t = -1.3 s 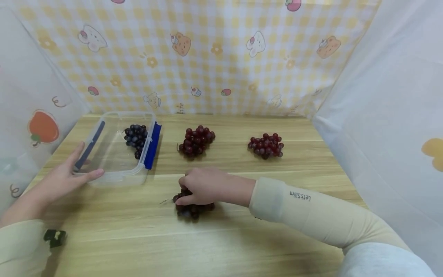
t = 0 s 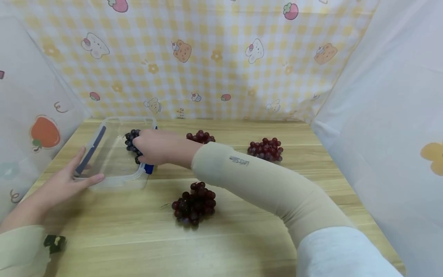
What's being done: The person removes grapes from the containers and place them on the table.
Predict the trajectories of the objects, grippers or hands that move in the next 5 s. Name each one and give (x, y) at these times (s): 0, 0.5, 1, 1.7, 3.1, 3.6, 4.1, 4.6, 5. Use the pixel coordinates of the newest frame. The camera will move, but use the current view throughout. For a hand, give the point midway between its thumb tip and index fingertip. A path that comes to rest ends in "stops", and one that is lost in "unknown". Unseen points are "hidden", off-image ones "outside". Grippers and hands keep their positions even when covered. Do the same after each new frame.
dark purple-black grape bunch: (135, 143) (135, 143) (135, 143) (135, 142) (135, 150) (133, 154) (129, 158) (124, 164) (120, 161)
right hand: (136, 156) (120, 152) (124, 150) (123, 148) (123, 158) (120, 160) (115, 158) (112, 167) (112, 161)

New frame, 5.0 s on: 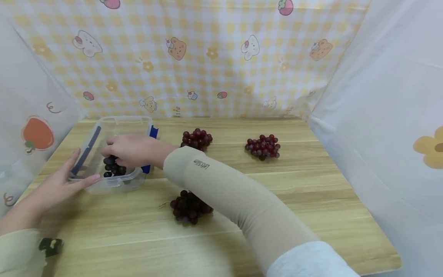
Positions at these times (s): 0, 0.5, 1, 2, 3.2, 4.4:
dark purple-black grape bunch: (116, 162) (110, 155) (112, 146) (218, 154) (274, 182) (271, 184)
right hand: (107, 161) (103, 147) (113, 134) (223, 151) (276, 180) (269, 192)

